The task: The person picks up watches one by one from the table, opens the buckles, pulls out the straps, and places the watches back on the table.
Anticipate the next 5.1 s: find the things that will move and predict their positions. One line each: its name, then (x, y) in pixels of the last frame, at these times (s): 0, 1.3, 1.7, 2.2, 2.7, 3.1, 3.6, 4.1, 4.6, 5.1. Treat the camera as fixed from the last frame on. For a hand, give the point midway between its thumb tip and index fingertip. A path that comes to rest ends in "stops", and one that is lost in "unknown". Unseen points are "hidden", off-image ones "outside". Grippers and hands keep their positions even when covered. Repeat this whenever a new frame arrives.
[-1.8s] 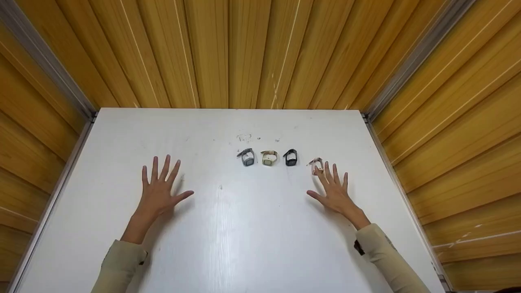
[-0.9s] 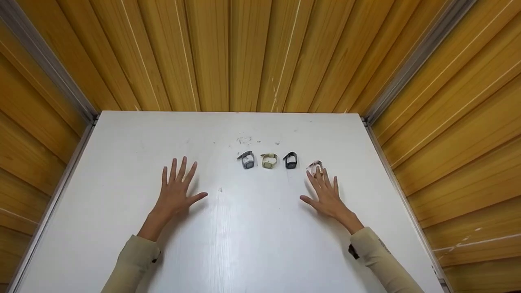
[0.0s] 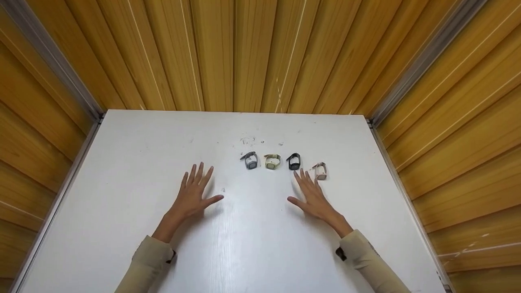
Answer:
blue-gray wristwatch: (251, 160) (251, 160) (251, 160) (251, 160) (251, 160) (252, 159) (252, 162) (256, 168) (258, 174) (261, 176)
left hand: (222, 185) (238, 177) (243, 171) (246, 165) (249, 165) (252, 167) (251, 169) (253, 173) (257, 179) (261, 180)
right hand: (296, 188) (270, 184) (266, 173) (266, 168) (265, 166) (265, 168) (265, 171) (266, 171) (269, 174) (271, 177)

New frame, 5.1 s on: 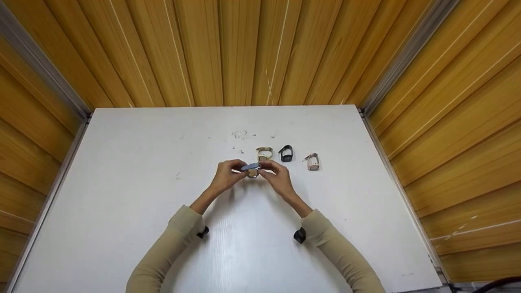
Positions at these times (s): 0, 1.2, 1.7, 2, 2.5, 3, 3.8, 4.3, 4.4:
blue-gray wristwatch: (252, 169) (255, 174) (256, 175) (257, 175) (258, 176) stops
left hand: (253, 173) (256, 177) (259, 179) stops
right hand: (263, 170) (267, 178) stops

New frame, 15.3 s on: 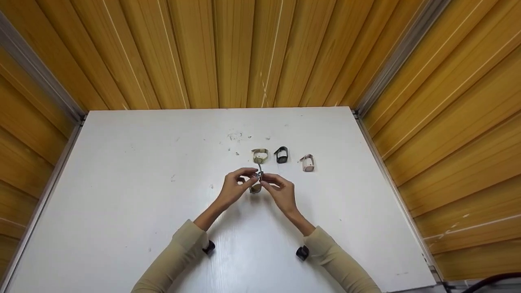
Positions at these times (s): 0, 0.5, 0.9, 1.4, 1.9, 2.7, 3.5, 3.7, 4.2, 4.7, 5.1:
left hand: (262, 176) (262, 178) (264, 179) (265, 180) (263, 177) (264, 178) (260, 177) (261, 177) (259, 174) (256, 172) (250, 170)

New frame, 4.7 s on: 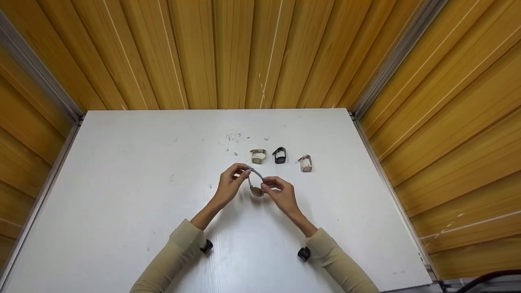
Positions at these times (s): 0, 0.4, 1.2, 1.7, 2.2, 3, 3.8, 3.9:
blue-gray wristwatch: (256, 185) (256, 187) (251, 190) (244, 187) (220, 180) (210, 175) stops
left hand: (254, 172) (248, 170) (245, 178) (237, 175) (213, 171) (199, 166) (198, 164) (197, 161)
right hand: (267, 186) (268, 183) (266, 182) (260, 178) (234, 172) (224, 167) (225, 165) (231, 163)

